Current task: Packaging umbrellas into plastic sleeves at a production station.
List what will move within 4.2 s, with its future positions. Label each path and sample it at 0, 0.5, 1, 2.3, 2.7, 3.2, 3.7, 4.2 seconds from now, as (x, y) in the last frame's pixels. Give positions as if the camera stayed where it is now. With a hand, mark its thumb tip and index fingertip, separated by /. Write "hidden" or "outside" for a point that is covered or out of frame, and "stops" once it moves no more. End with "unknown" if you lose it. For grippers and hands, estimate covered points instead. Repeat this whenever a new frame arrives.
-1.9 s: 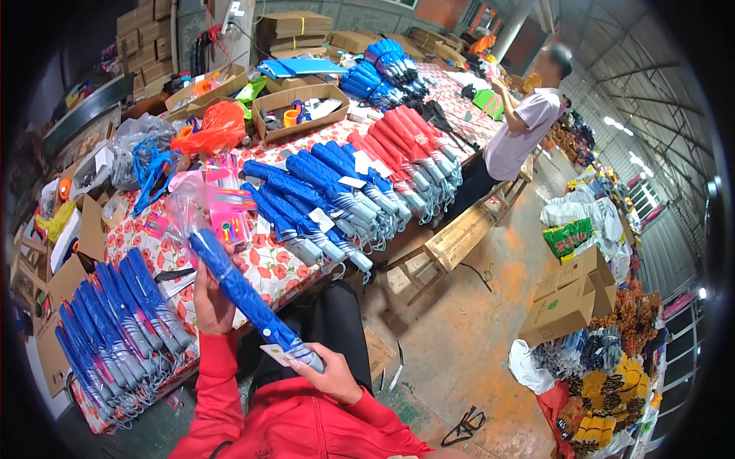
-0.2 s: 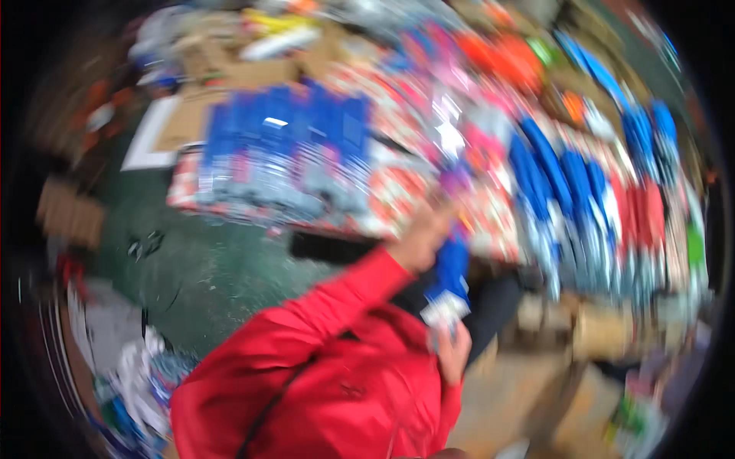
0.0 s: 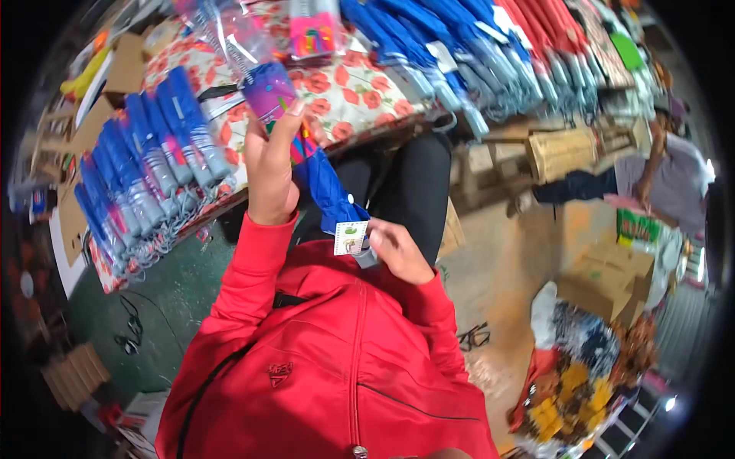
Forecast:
blue folded umbrella with grey handle: (312, 170) (352, 185) (363, 198) (375, 199) (376, 184) (372, 193) (369, 182) (363, 181)
clear and pink printed plastic sleeve: (253, 63) (300, 77) (314, 77) (343, 90) (354, 99) (346, 102) (351, 108) (344, 103)
left hand: (301, 115)/(306, 104) (344, 124)/(348, 122) (348, 126)/(348, 128) (368, 144)/(381, 137) (376, 148)/(384, 139) (385, 163)/(391, 148) (369, 148)/(387, 140) (366, 145)/(380, 136)
right hand: (367, 238)/(353, 225) (396, 223)/(389, 204) (412, 232)/(411, 221) (413, 223)/(417, 194) (387, 228)/(399, 198) (386, 231)/(387, 215) (381, 224)/(380, 208) (372, 222)/(380, 199)

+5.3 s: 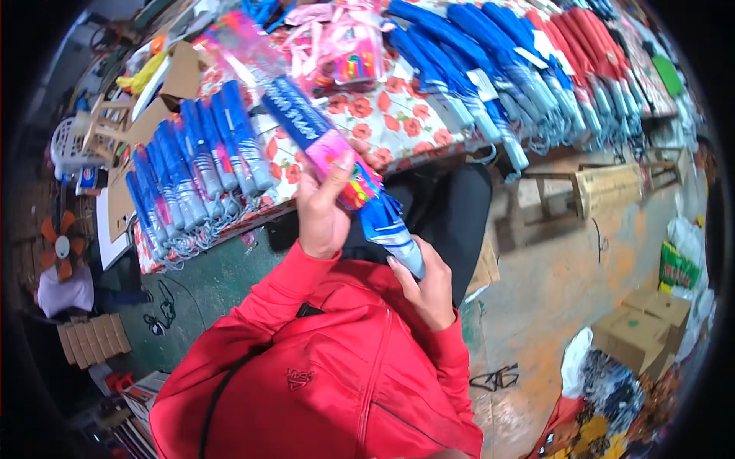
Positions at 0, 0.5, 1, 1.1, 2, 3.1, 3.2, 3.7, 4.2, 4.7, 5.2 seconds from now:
blue folded umbrella with grey handle: (347, 178) (332, 161) (333, 182) (336, 192) (351, 199) (336, 155) (354, 150) (353, 149) (386, 184) (300, 208) (376, 211)
clear and pink printed plastic sleeve: (293, 112) (303, 119) (314, 158) (308, 159) (338, 179) (334, 152) (354, 150) (353, 149) (383, 201) (232, 168) (149, 210)
left hand: (351, 167)/(349, 139) (340, 162)/(349, 138) (313, 145)/(335, 138) (310, 146)/(329, 141) (344, 169)/(360, 172) (376, 201)/(361, 175) (381, 205)/(362, 175) (386, 218)/(360, 167) (380, 227)/(348, 165) (252, 178)/(250, 150) (162, 207)/(152, 202)
right hand: (393, 261)/(406, 239) (379, 260)/(386, 244) (382, 270)/(394, 248) (385, 273)/(396, 250) (470, 268)/(487, 207) (413, 214)/(394, 202) (412, 216)/(392, 205) (423, 225)/(405, 218) (403, 212)/(382, 201) (381, 235)/(370, 243) (431, 282)/(433, 261)

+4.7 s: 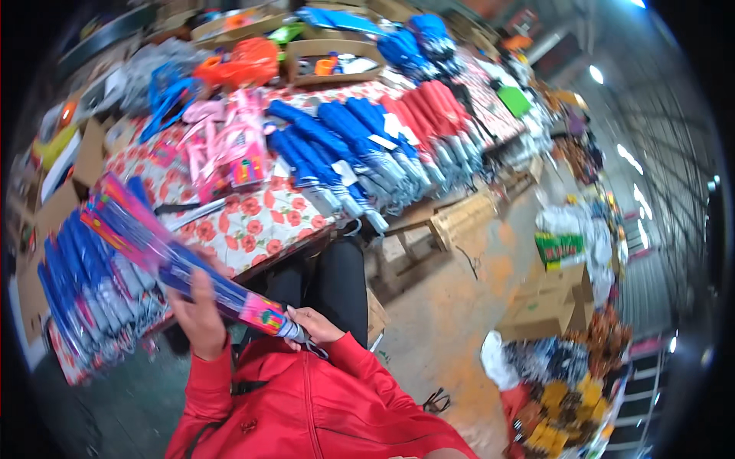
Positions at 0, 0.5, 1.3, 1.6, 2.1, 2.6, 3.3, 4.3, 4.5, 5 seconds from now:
blue folded umbrella with grey handle: (227, 298) (281, 294) (363, 254) (387, 250) (365, 255) (348, 255) (361, 239) (325, 254) (315, 256) (301, 259)
clear and pink printed plastic sleeve: (181, 264) (81, 305) hidden hidden hidden hidden hidden hidden hidden hidden
clear and pink printed plastic sleeve: hidden hidden hidden (245, 146) (245, 146) (241, 142) (241, 138) (261, 167) (256, 174) (242, 159)
left hand: (202, 272)/(194, 248) (92, 303)/(83, 296) (227, 321)/(231, 317) (258, 315)/(262, 313) (231, 172)/(226, 177) (225, 170)/(219, 177) (235, 137)/(237, 133) (259, 154)/(262, 150) (263, 165)/(260, 147) (244, 187)/(233, 153)
right hand: (290, 312)/(281, 322) (342, 338)/(337, 323) (364, 323)/(354, 308) (365, 305)/(366, 292) (353, 318)/(353, 305) (344, 317)/(344, 307) (353, 312)/(354, 303) (358, 331)/(370, 309) (349, 335)/(359, 313) (334, 343)/(337, 319)

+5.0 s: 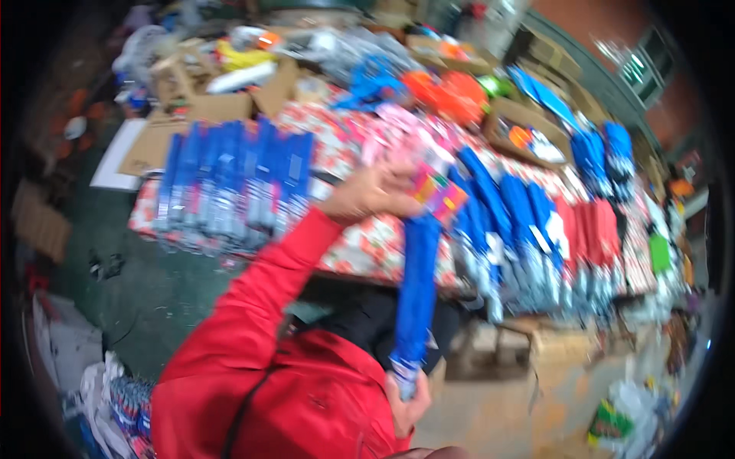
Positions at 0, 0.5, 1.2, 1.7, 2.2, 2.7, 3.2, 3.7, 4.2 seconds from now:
blue folded umbrella with grey handle: (416, 298) (410, 292) (426, 276) (416, 266) (384, 301) (386, 311) (391, 314) (399, 322) (383, 291)
clear and pink printed plastic sleeve: (423, 184) (419, 175) (421, 162) (414, 194) (397, 205) (399, 220) (410, 233) (412, 262) (383, 237)
left hand: (414, 209)/(418, 173) (412, 216)/(423, 187) (418, 220)/(438, 194) (418, 257)/(420, 241) (400, 258)/(408, 242) (404, 269)/(412, 259) (410, 270)/(417, 272) (416, 308)/(425, 300) (399, 293)/(406, 276)
right hand: (386, 381)/(405, 366) (388, 375)/(397, 362) (417, 360)/(407, 344) (408, 345)/(426, 334) (388, 353)/(377, 348) (414, 340)/(409, 325) (392, 339)/(407, 322) (392, 348)/(399, 332) (380, 351)/(390, 343)

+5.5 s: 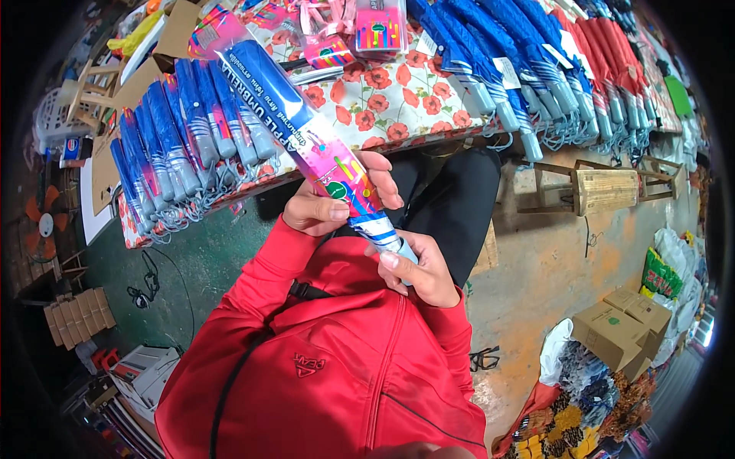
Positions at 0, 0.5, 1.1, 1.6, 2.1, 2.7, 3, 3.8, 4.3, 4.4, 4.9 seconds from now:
blue folded umbrella with grey handle: (319, 149) (341, 144) (342, 132) (347, 154) (356, 160) (365, 131) (316, 123) (175, 147) (180, 135) stops
clear and pink printed plastic sleeve: (289, 115) (299, 80) (323, 97) (304, 110) (336, 123) (359, 114) (313, 97) (172, 138) (176, 125) stops
left hand: (345, 207)/(383, 150) (343, 132)/(344, 106) (367, 179)/(386, 137) (359, 146)/(369, 128) (369, 147)/(376, 132) (392, 182)/(384, 149) (316, 151)/(301, 121) (176, 156)/(155, 155) (178, 175)/(150, 187) (184, 166)/(154, 176) (289, 115)/(296, 104)
right hand: (382, 258)/(373, 250) (382, 228)/(388, 213) (380, 252)/(376, 231) (403, 239)/(420, 214) (396, 273)/(406, 235) (389, 252)/(391, 237) (371, 249)/(375, 231) (374, 240)/(376, 226) (364, 228)/(364, 218) (364, 229)/(364, 218) (371, 242)/(370, 227)

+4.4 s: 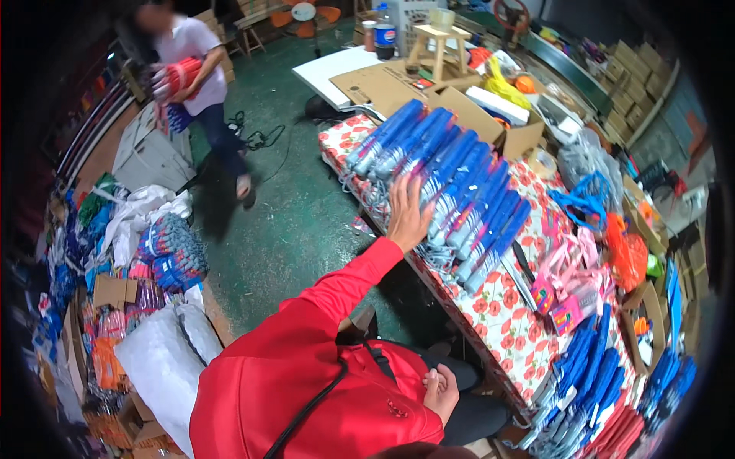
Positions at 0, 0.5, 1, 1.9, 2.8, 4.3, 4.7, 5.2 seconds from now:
clear and pink printed plastic sleeve: hidden (547, 277) (547, 277) (545, 269) (499, 382) (453, 398) (456, 394) (474, 369)
blue folded umbrella with grey handle: (578, 396) (578, 396) (578, 396) (578, 396) (578, 396) (535, 394) (531, 403) outside
left hand: (433, 207)/(420, 179) (496, 288)/(504, 289) (529, 271)/(518, 276) (546, 263)/(545, 262) (488, 400)/(494, 394) (450, 400)/(455, 402) (449, 393)/(455, 395) (480, 357)/(485, 356)
right hand: (435, 376)/(439, 370) (431, 386)/(438, 379) (428, 397)/(435, 393) (429, 398)/(435, 394) (467, 412)/(463, 406) (481, 396)/(492, 396) (479, 404)/(477, 404) outside/(475, 458)

